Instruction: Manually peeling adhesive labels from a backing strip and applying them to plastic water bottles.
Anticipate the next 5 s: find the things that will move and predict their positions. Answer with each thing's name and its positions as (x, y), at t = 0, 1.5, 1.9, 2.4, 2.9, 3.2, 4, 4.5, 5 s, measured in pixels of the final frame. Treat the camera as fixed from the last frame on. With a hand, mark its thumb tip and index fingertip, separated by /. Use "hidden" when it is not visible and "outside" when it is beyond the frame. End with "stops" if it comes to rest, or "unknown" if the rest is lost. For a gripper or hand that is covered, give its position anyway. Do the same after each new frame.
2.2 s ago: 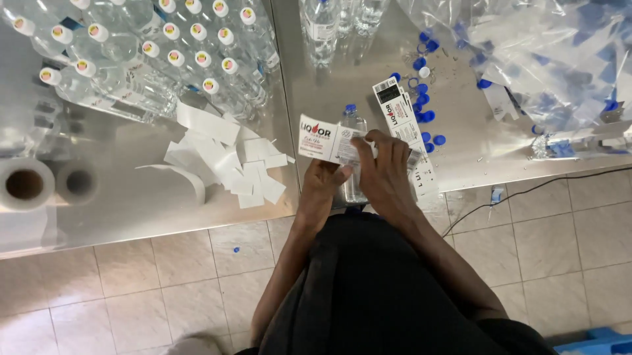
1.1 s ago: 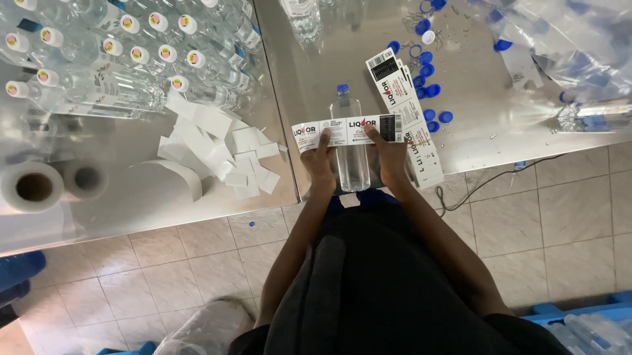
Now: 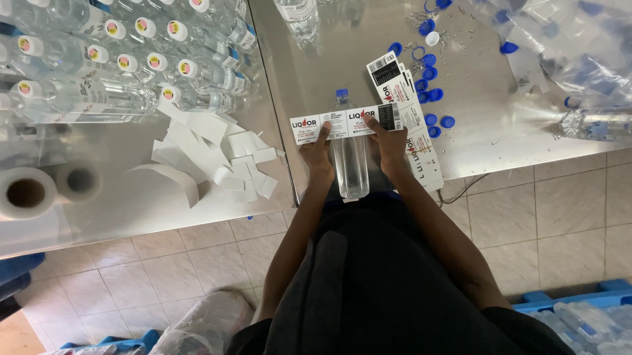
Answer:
clear water bottle with blue cap: (349, 148) (291, 184) (294, 195) (363, 211) (315, 335) outside (329, 251) (330, 64) (349, 6)
printed LIQUOR label: (346, 123) (288, 218) (287, 223) (366, 214) outside outside (342, 239) (332, 72) (348, 9)
left hand: (331, 116)/(325, 129) (275, 145)/(296, 127) (293, 170)/(305, 132) (315, 292)/(288, 225) outside outside (321, 260)/(312, 154) (280, 258)/(239, 197) (312, 205)/(287, 156)
right hand: (361, 108)/(373, 116) (276, 236)/(313, 170) (311, 247)/(334, 174) (357, 214)/(365, 169) (340, 264)/(339, 227) (338, 298)/(319, 259) (329, 246)/(322, 194) (315, 75)/(341, 43) (359, 44)/(393, 6)

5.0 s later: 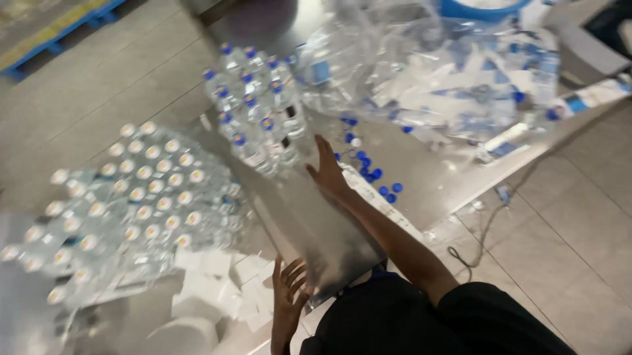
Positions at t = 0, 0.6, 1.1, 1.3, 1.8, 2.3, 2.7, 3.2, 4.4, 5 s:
clear water bottle with blue cap: (513, 139) (514, 138) (489, 175) (390, 214) (329, 246) (325, 241) stops
printed LIQUOR label: hidden hidden hidden hidden (371, 206) (366, 202) (366, 197) (373, 199) (331, 249) (307, 285)
stack of printed labels: (380, 205) (380, 205) (380, 205) (380, 205) (380, 205) (372, 203) (369, 200) (371, 202) (364, 205) (364, 205)
left hand: (309, 286)/(279, 256) (276, 155)/(244, 171) (295, 231)/(278, 215) (315, 257)/(304, 241) (321, 237)/(311, 229) (347, 185)/(322, 179) (337, 180)/(323, 177) (345, 179)/(339, 177) (292, 226)/(287, 225) (318, 269)/(309, 252)
right hand: (305, 164)/(316, 137) (481, 146)/(534, 143) (448, 191)/(474, 169) (380, 244)/(383, 227) (323, 261)/(339, 247) (385, 240)/(383, 219) (387, 238)/(383, 220) (386, 235)/(384, 219) (420, 192)/(407, 182) (333, 257)/(327, 246)

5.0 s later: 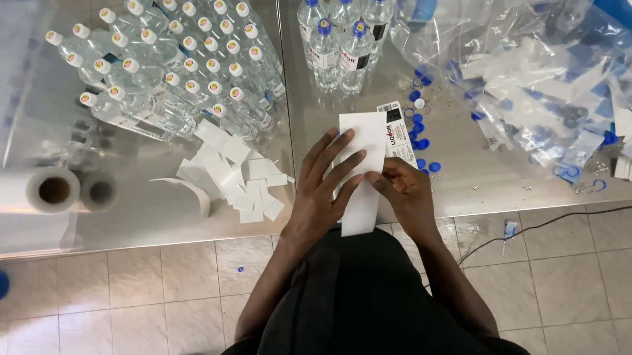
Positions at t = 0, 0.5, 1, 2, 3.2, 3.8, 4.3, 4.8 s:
printed LIQUOR label: (361, 173) (358, 196) (359, 211) (288, 175) (230, 214) (259, 188) (268, 183) (271, 178)
white backing paper strip: (361, 173) (360, 196) (360, 211) (290, 176) (240, 216) (240, 185) (240, 182) (240, 172)
left hand: (362, 173)/(365, 152) (367, 196)/(366, 164) (358, 195)/(357, 177) (263, 179)/(264, 164) (256, 224)/(256, 216) (242, 187)/(246, 187) (230, 180)/(233, 181) (268, 186)/(281, 180)
right hand: (371, 176)/(370, 164) (372, 196)/(369, 181) (380, 201)/(371, 188) (313, 184)/(315, 182) (268, 215)/(265, 220) (337, 181)/(295, 168) (303, 179)/(303, 167) (289, 183)/(291, 169)

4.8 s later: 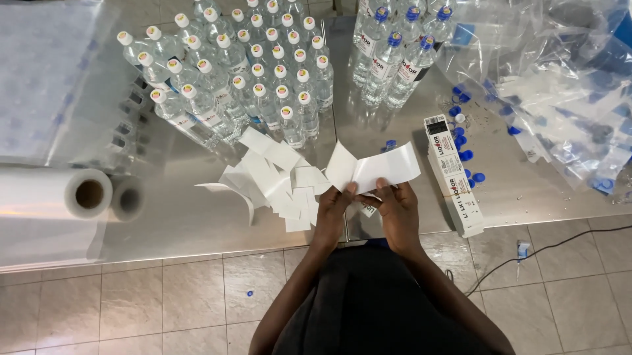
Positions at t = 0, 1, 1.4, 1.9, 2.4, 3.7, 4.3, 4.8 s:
printed LIQUOR label: (383, 169) (379, 179) (383, 176) (383, 179) (387, 173) (407, 174) (408, 180) (410, 183)
white backing paper strip: (341, 166) (326, 175) (346, 173) (336, 179) (348, 177) (282, 178) stops
left hand: (350, 186)/(360, 181) (311, 181)/(329, 182) (343, 175)/(363, 183) (324, 178)/(338, 177) (357, 201)/(350, 174) (360, 208)/(356, 193) (349, 203)/(354, 193) (350, 206)/(353, 192)
right hand: (381, 180)/(377, 167) (380, 185)/(377, 169) (380, 178)/(369, 193) (394, 173)/(392, 164) (398, 175)/(391, 172) (422, 177)/(417, 189) (421, 182)/(411, 171) (416, 190)/(415, 168)

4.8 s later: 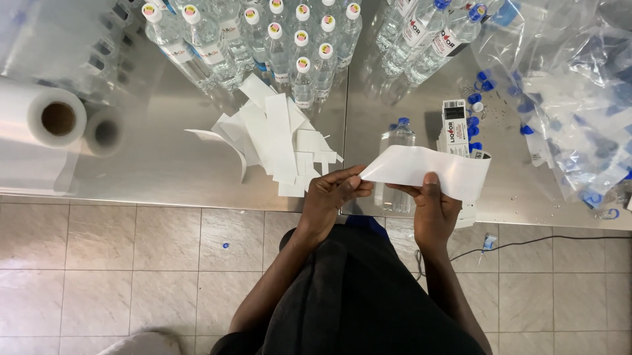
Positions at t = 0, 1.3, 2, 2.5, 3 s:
printed LIQUOR label: (427, 169) (455, 163) (435, 155) (455, 161) (437, 159)
left hand: (357, 182)/(362, 167) (264, 137)/(247, 109) (448, 169)/(439, 155) (464, 181)/(453, 160) (389, 171)/(395, 160)
right hand: (431, 177)/(435, 154) (451, 179)/(475, 158) (456, 169)/(456, 146) (502, 179)/(486, 164) (466, 147)/(466, 146)

